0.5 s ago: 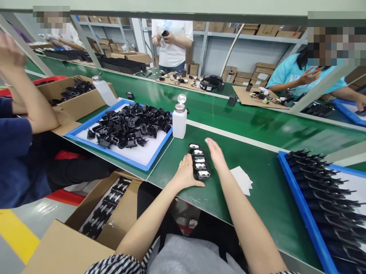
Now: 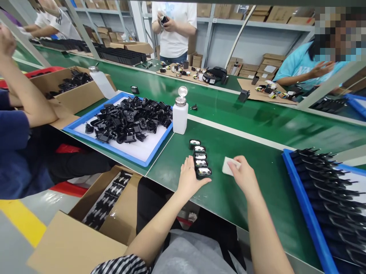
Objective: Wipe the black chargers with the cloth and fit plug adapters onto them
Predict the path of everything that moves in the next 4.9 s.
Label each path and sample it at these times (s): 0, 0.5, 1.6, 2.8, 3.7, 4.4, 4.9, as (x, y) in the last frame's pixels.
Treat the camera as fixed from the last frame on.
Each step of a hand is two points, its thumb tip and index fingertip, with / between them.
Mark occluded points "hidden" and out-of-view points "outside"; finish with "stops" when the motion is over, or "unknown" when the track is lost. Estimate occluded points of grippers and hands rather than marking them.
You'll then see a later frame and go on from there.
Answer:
white wiping cloth: (230, 166) (202, 166) (226, 168) stops
black plug adapter: (194, 108) (194, 108) (194, 108) (214, 128) (197, 138) (200, 137) (202, 135)
left hand: (210, 178)/(192, 155) (202, 174)/(197, 162) (204, 181)/(194, 161) (189, 148)/(192, 138) (196, 143)/(195, 140) stops
right hand: (227, 163)/(226, 161) (203, 174)/(193, 170) (228, 136)/(232, 133) (212, 128)/(212, 131) (198, 142)/(194, 139) stops

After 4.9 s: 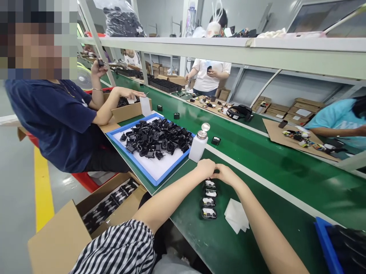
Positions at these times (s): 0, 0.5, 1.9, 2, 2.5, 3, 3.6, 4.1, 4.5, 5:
black charger: (216, 141) (216, 141) (230, 187) (230, 188) (222, 184) (230, 189) (237, 186) (239, 186) (240, 186) (232, 186)
black charger: (176, 116) (176, 116) (176, 116) (176, 116) (176, 116) (176, 116) (176, 116) (176, 116) (176, 116) (218, 154)
black plug adapter: hidden hidden hidden (158, 156) (215, 181) (227, 184) (237, 183) (240, 183) (242, 183) (235, 183)
left hand: (208, 177)/(210, 174) (212, 178)/(215, 171) (174, 164)/(175, 160) (160, 160)/(161, 154) (213, 184)/(213, 173) (222, 183)/(224, 177) (233, 193)/(229, 186) (232, 188)/(232, 183) (232, 187)/(233, 184) (224, 195)/(224, 180)
right hand: (211, 177)/(208, 173) (218, 168)/(215, 163) (229, 190)/(226, 183) (232, 191)/(229, 180) (222, 185)/(219, 171) (235, 187)/(231, 181) (234, 189)/(227, 185) (234, 188)/(231, 186) (234, 190)/(232, 188) (228, 150)/(231, 141)

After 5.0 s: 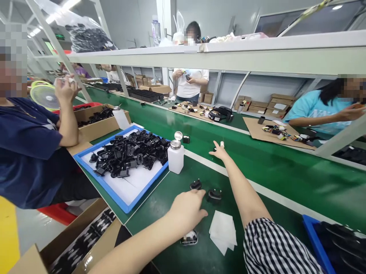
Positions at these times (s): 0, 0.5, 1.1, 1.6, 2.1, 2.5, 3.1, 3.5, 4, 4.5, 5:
white wiping cloth: (222, 231) (222, 231) (222, 222) (235, 265) (244, 242) (240, 241) (240, 241) (239, 234) outside outside outside
black charger: (188, 162) (252, 231) outside outside outside (218, 251) (217, 248) stops
black charger: (186, 139) (186, 139) (186, 139) (186, 139) (186, 139) (222, 155) outside outside outside outside outside
left hand: (203, 210)/(204, 191) (180, 270)/(187, 252) outside/(224, 260) outside/(225, 261) outside/(226, 259) (212, 258)/(219, 239) outside outside outside outside outside
right hand: (210, 154)/(213, 144) (237, 213)/(250, 192) (226, 219)/(230, 212) outside/(232, 260) (248, 228)/(249, 212) (221, 157)/(227, 149) outside (243, 230)/(251, 221) outside outside outside

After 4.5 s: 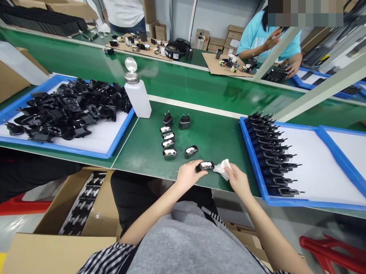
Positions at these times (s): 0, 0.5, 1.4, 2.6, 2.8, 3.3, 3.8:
white wiping cloth: (222, 168) (205, 156) (207, 143) stops
black charger: (206, 166) (199, 169) (151, 166) (158, 163) (160, 164) (165, 167) (169, 163)
left hand: (206, 171)/(203, 162) (206, 171)/(203, 162) (160, 169)/(153, 154) (165, 167)/(163, 157) (166, 168)/(164, 158) (165, 169)/(166, 160) (165, 172)/(163, 173)
right hand: (227, 165)/(223, 163) (215, 158)/(206, 154) (157, 138)/(158, 124) (173, 161)/(170, 152) (170, 163)/(167, 154) (172, 167)/(169, 159) (175, 167)/(175, 166)

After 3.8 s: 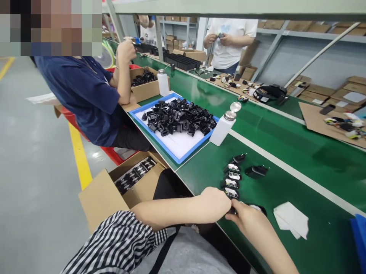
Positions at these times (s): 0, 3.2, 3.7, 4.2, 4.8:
black plug adapter: hidden hidden hidden (169, 134) (242, 183)
left hand: (222, 212)/(219, 212) (155, 130)/(151, 126) (156, 131)/(153, 127) (165, 127)/(176, 129) (241, 182)/(239, 175)

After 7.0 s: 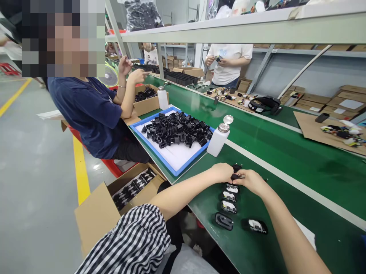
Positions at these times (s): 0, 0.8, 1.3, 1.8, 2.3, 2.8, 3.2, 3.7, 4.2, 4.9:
black charger: (235, 179) (238, 179) (239, 182) (234, 179) (234, 180) (239, 181) (239, 190) (255, 190) (260, 215) (266, 229)
black plug adapter: (236, 177) (239, 177) (237, 178) (236, 176) (236, 175) (242, 177) (242, 187) (262, 190) (282, 216) (294, 234)
left hand: (232, 183)/(227, 180) (198, 139)/(195, 134) (236, 184)/(242, 177) (232, 179)/(238, 174) (240, 181)/(240, 173) (237, 176)/(236, 173) (238, 180)/(242, 179) (240, 175)/(244, 168) (276, 228)/(270, 198) (286, 243)/(284, 208)
right hand: (233, 180)/(232, 178) (246, 184)/(239, 174) (240, 186)/(239, 184) (251, 186)/(255, 194) (261, 186)/(257, 176) (259, 191)/(255, 180) (245, 196)/(239, 182) (257, 199)/(247, 178) (288, 211)/(265, 200) (307, 229)/(272, 218)

